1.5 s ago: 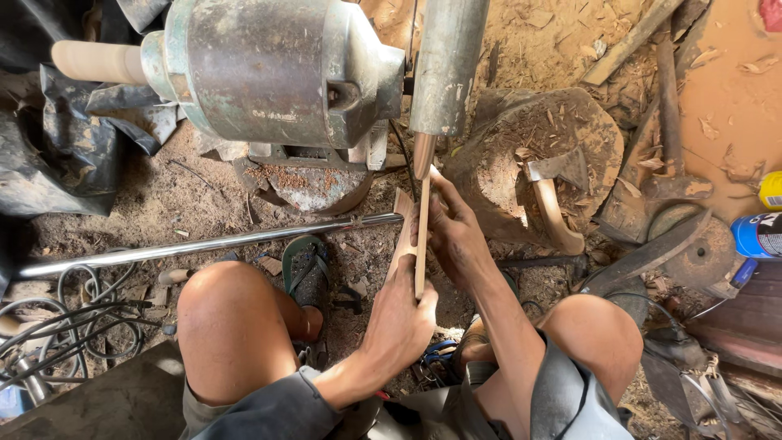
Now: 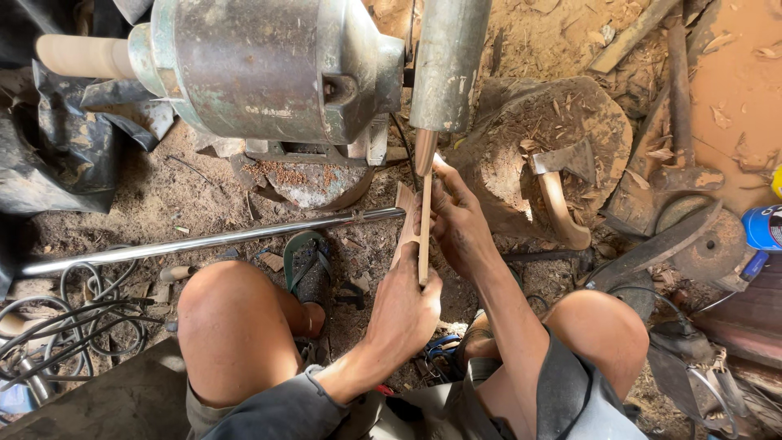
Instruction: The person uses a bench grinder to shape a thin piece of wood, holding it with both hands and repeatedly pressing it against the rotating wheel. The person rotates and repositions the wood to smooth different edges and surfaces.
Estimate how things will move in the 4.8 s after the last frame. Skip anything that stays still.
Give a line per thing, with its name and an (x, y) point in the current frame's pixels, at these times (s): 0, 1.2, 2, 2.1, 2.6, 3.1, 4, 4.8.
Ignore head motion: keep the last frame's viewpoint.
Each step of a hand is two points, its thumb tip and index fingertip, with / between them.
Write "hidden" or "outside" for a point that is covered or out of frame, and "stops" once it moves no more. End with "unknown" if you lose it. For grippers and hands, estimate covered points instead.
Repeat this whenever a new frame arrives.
thin curved piece of wood: (425, 224) (424, 211) (447, 217) (442, 213) (431, 225) (424, 251) (415, 282) (418, 278)
left hand: (431, 270)/(418, 245) (435, 254)/(422, 223) (473, 267)/(443, 210) (469, 249)/(431, 205) (454, 259)/(424, 210) (444, 299)/(431, 247) (432, 356)/(422, 300) (434, 360)/(422, 300)
right hand: (437, 182)/(422, 162) (435, 171)/(423, 151) (465, 161)/(447, 144) (457, 154)/(440, 140) (446, 148)/(429, 148) (434, 179)/(432, 156) (426, 229)/(426, 190) (426, 229)/(428, 187)

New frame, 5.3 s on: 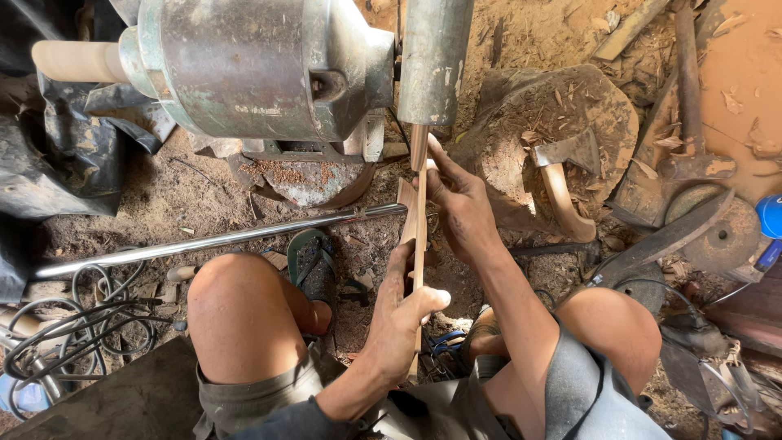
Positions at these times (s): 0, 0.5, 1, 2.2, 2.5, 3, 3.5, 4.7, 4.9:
thin curved piece of wood: (420, 244) (421, 213) (421, 192) (451, 232) (457, 236) (429, 195) (423, 196) (414, 245) (413, 253)
left hand: (438, 295)/(425, 241) (443, 239)/(405, 197) (443, 211)/(427, 181) (472, 354)/(428, 285) (469, 327)/(468, 286) (452, 229)/(420, 184) (442, 203)/(426, 167) (430, 300)/(409, 251) (429, 313)/(419, 265)
right hand: (426, 173)/(425, 142) (429, 134)/(420, 136) (421, 138)/(416, 118) (472, 201)/(454, 181) (493, 199)/(456, 176) (447, 131)/(431, 119) (426, 125)/(422, 115) (419, 189)/(424, 150) (417, 199)/(424, 158)

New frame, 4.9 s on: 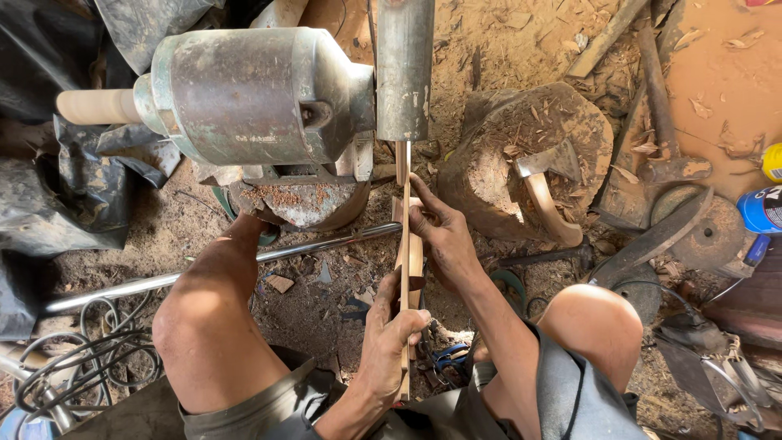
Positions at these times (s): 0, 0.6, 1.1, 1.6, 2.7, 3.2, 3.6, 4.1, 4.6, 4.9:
thin curved piece of wood: (406, 263) (403, 276) (402, 285) (428, 255) (410, 273) (402, 295) (400, 297) (398, 293) (410, 279) (420, 275)
left hand: (421, 316)/(413, 274) (417, 345)/(407, 294) (418, 366)/(411, 323) (459, 352)/(402, 285) (423, 285)/(408, 243) (415, 308)/(403, 263) (413, 318)/(399, 272) (411, 331)/(400, 288) (429, 376)/(390, 304) (445, 360)/(400, 288)
right hand: (408, 213)/(413, 176) (408, 238)/(412, 200) (410, 254)/(416, 215) (442, 214)/(437, 182) (416, 182)/(412, 160) (411, 200)/(411, 172) (409, 213)/(411, 183) (407, 226)/(410, 196) (436, 229)/(437, 201) (441, 216)/(446, 188)

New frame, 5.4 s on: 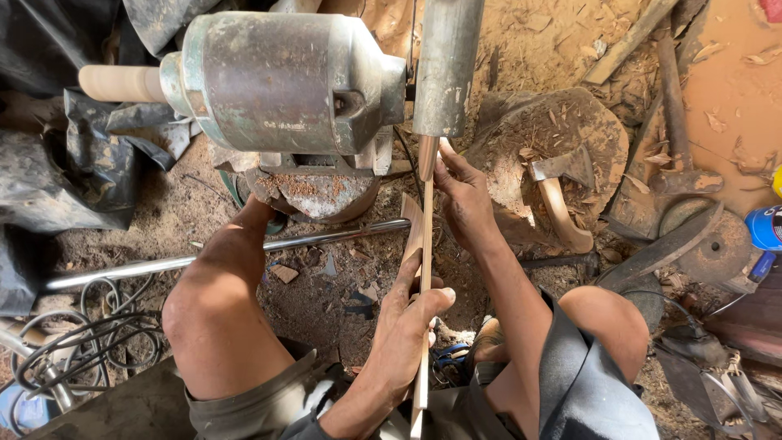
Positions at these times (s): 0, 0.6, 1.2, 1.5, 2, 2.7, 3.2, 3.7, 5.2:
thin curved piece of wood: (426, 281) (414, 291) (436, 279) (448, 278) (475, 285) (446, 225) (432, 214) (430, 237) (434, 201)
left hand: (445, 297)/(432, 256) (427, 324)/(412, 276) (437, 345)/(410, 293) (440, 316)/(433, 283) (465, 275)/(468, 252) (448, 314)/(431, 268) (439, 270)/(427, 230) (446, 317)/(437, 302) (437, 223)/(430, 205)
right hand: (438, 165)/(436, 144) (429, 186)/(425, 164) (483, 215)/(477, 191) (481, 226)/(478, 188) (473, 226)/(468, 193) (456, 186)/(445, 165) (438, 166)/(421, 160) (436, 199)/(427, 176) (449, 131)/(435, 137)

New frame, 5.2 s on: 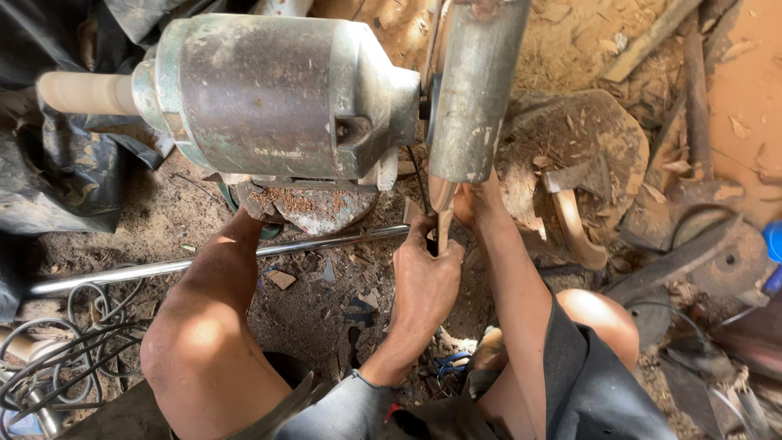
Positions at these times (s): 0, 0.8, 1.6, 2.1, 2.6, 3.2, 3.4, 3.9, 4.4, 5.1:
thin curved piece of wood: (445, 220) (524, 247) (484, 228) (494, 238) (457, 292) (443, 303) (436, 306) (433, 308) (436, 315) (502, 276)
left hand: (450, 249)/(441, 226) (506, 342)/(533, 337) (486, 268)/(503, 258) (476, 281)/(500, 275) (461, 354)/(446, 284) (450, 382)/(435, 312) (443, 364)/(429, 299) (442, 359)/(426, 296) (443, 384)/(429, 320) (444, 298)/(501, 255)
right hand: (463, 141)/(447, 145) (486, 249)/(496, 241) (483, 197)/(453, 198) (448, 265)/(451, 242) (466, 277)/(485, 230) (469, 208)/(469, 174) (459, 193)/(458, 165) (456, 185)/(453, 166) (464, 208)/(462, 179) (505, 221)/(486, 206)

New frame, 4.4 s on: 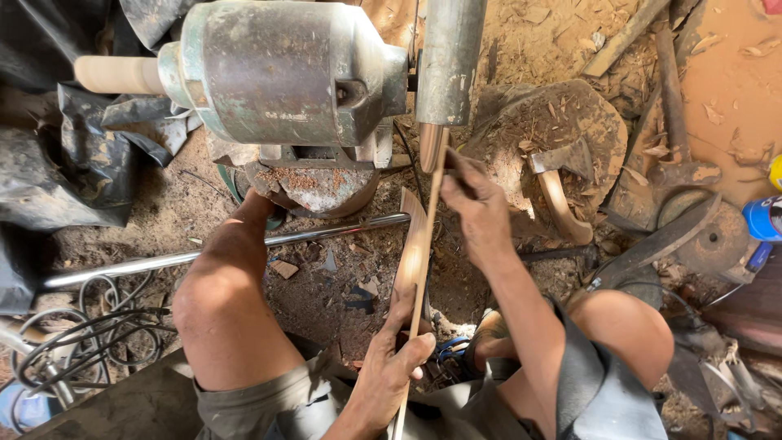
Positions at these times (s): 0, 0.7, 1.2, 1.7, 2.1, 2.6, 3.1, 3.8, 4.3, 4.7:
thin curved piece of wood: (422, 281) (484, 248) (452, 183) (433, 191) (434, 182) (436, 174) (433, 175) (430, 176) (434, 180) (435, 191)
left hand: (428, 338)/(416, 289) (431, 271)/(479, 225) (441, 225)/(448, 223) (422, 208)/(434, 201) (425, 196)/(438, 188) (420, 186)/(426, 182) (417, 182)/(417, 179) (417, 187)/(412, 188) (418, 190)/(417, 193) (427, 208)/(420, 212)
right hand: (443, 182)/(441, 158) (483, 196)/(468, 188) (457, 114)/(445, 133) (450, 106)/(434, 104) (449, 94)/(432, 88) (448, 79)/(431, 73) (447, 76)/(430, 72) (447, 80)/(430, 74) (450, 93)/(432, 88) (442, 119)/(427, 122)

